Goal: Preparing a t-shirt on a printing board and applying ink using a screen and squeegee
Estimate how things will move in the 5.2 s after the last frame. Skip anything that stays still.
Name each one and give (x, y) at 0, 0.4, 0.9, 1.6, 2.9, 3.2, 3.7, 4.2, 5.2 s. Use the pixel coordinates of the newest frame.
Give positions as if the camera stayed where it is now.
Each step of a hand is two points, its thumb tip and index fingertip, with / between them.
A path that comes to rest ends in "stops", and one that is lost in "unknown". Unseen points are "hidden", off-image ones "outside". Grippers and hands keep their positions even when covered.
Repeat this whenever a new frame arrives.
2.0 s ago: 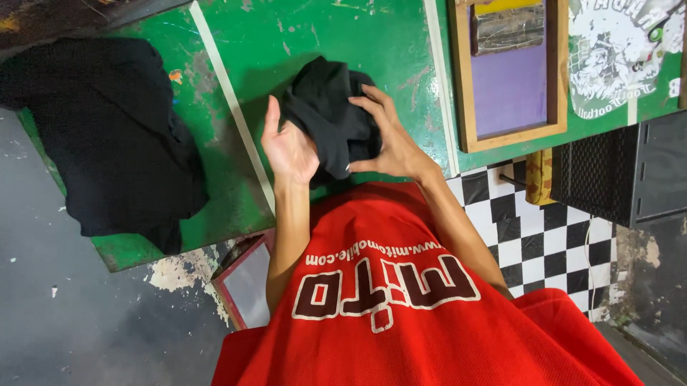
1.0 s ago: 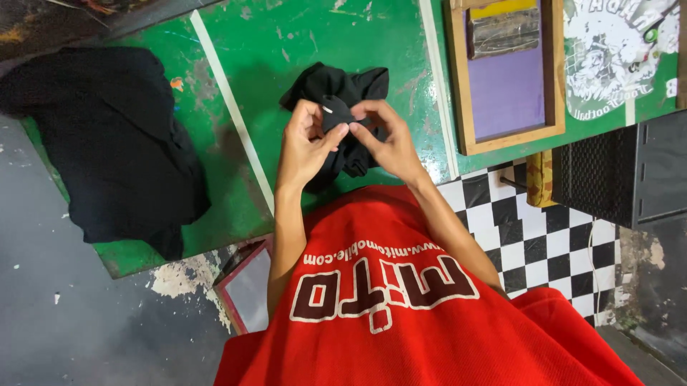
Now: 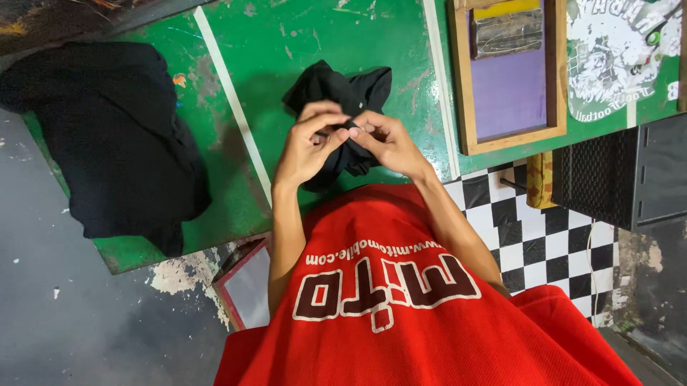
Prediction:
left hand: (343, 129)/(339, 105) (287, 93)/(293, 93) (344, 130)/(342, 127) (313, 116)/(312, 119) (334, 167)/(327, 173) (339, 167)/(331, 174) (324, 166)/(320, 175) (323, 176)/(325, 176) (344, 159)/(340, 166)
right hand: (351, 133)/(352, 138) (358, 136)/(359, 141) (361, 134)/(360, 139) (363, 143)/(365, 150) (408, 106)/(408, 101) (359, 163)/(355, 155) (421, 103)/(425, 95) (361, 145)/(358, 143) (366, 151)/(363, 121)

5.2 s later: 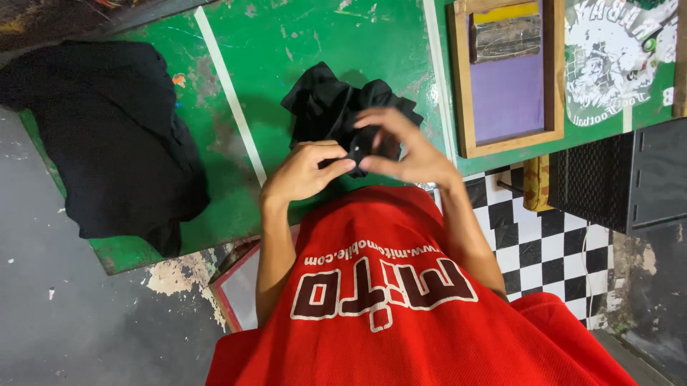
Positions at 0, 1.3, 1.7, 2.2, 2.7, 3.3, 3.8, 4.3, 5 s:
black t-shirt: (343, 118) (345, 120) (345, 126) (336, 123) (334, 125) (331, 128) (352, 132) (352, 131) (359, 124)
left hand: (344, 161)/(339, 168) (348, 168)/(345, 165) (341, 139)/(339, 132) (340, 131)/(336, 132) (325, 142)/(325, 150) (338, 146)/(332, 150) (310, 150)/(302, 161) (311, 143)/(306, 154) (329, 165)/(314, 160)
right hand: (366, 154)/(364, 124) (351, 172)/(353, 159) (355, 131)/(362, 128) (382, 113)/(385, 113) (390, 111)/(388, 110) (353, 142)/(356, 149) (426, 86)/(429, 90) (398, 100)/(398, 104) (375, 102)/(387, 76)

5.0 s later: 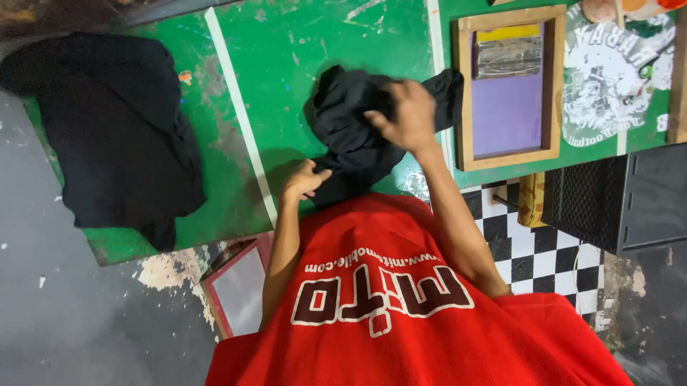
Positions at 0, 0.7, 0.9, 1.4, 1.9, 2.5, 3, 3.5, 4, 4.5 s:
black t-shirt: (360, 131) (355, 106) (357, 84) (355, 115) (352, 155) (349, 173) (353, 186) (367, 206) (361, 181) (363, 169)
left hand: (328, 170)/(313, 164) (259, 124)/(256, 114) (246, 126)/(234, 117) (330, 160)/(312, 160) (314, 161)/(306, 158) (317, 173)/(303, 153) (314, 196)/(305, 200) (322, 226)/(320, 208) (299, 192)/(294, 182) (299, 182)/(289, 173)
right hand: (377, 111)/(390, 86) (425, 81)/(443, 73) (438, 112)/(450, 100) (394, 158)/(424, 135) (394, 152)/(401, 141) (378, 155)/(390, 150) (412, 186)/(415, 180) (420, 215)/(426, 210) (432, 173)/(433, 171) (424, 134)/(430, 145)

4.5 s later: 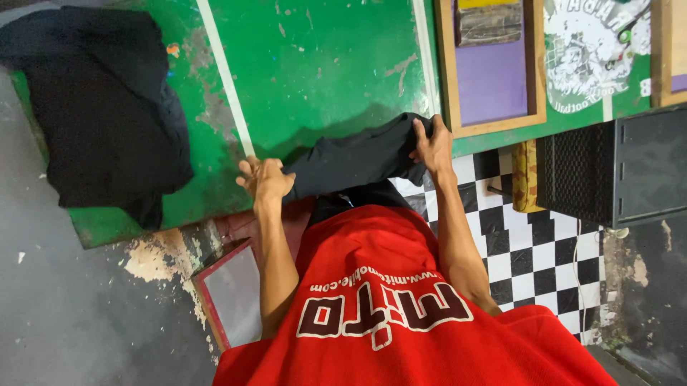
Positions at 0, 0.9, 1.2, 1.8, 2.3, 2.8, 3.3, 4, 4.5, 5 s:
black t-shirt: (354, 159) (325, 89) (322, 96) (323, 106) (352, 92) (328, 92) (328, 88) (354, 104) (351, 100) (347, 86)
left hand: (289, 174)/(279, 166) (228, 29)/(204, 13) (283, 143)/(273, 143) (284, 175)/(279, 178) (311, 185)/(316, 190) (267, 146)/(258, 138) (265, 44)/(251, 23) (301, 192)/(302, 192) (298, 178)/(287, 172) (329, 29)/(329, 25)
right hand: (413, 120)/(420, 131) outside (292, 13)/(296, 13) (247, 10)/outside outside (319, 41)/(328, 30) (344, 65)/(360, 32) (378, 179)/(393, 172) (376, 177)/(395, 172) (390, 162)/(398, 164)

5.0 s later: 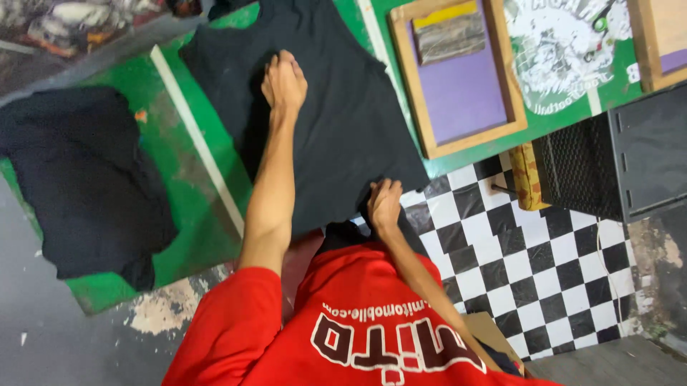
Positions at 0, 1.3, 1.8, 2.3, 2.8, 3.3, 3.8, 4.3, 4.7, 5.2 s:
black t-shirt: (317, 118) (311, 124) (293, 120) (318, 124) (311, 121) (296, 118) (289, 123) (290, 123) (290, 113) (295, 118)
left hand: (293, 67)/(292, 64) (278, 30)/(271, 24) outside (270, 28)/(258, 6) (283, 213)/(279, 219) (276, 223)/(263, 222) (302, 184)/(273, 164) (264, 93)/(248, 73) (270, 135)/(253, 114) (270, 217)/(268, 223)
right hand: (373, 184)/(381, 185) (374, 196)/(382, 198) (365, 209)/(380, 210) (380, 197)/(391, 200) (377, 188)/(389, 180) (387, 187)/(397, 187) (337, 167)/(342, 138) (292, 103)/(299, 73) (316, 131)/(321, 103) (379, 176)/(388, 177)

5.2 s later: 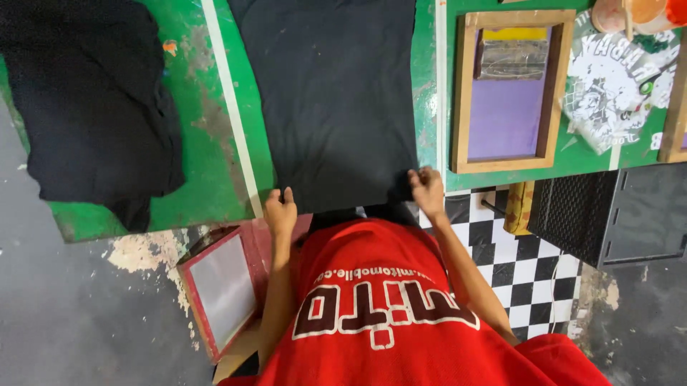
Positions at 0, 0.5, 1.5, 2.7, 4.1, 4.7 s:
wooden printing screen with purple mesh and squeegee: (510, 91) (510, 91) (510, 91) (523, 107) (359, 115) (331, 110)
left hand: (287, 189)/(282, 195) (289, 193)/(274, 190) (363, 149)/(360, 140) (477, 122)/(468, 101) (318, 134)/(306, 126) (292, 132)/(283, 125)
right hand: (409, 173)/(417, 176) (413, 181)/(425, 174) (409, 148)/(420, 141) (562, 133)/(578, 111) (409, 134)/(423, 106) (374, 132)/(388, 109)

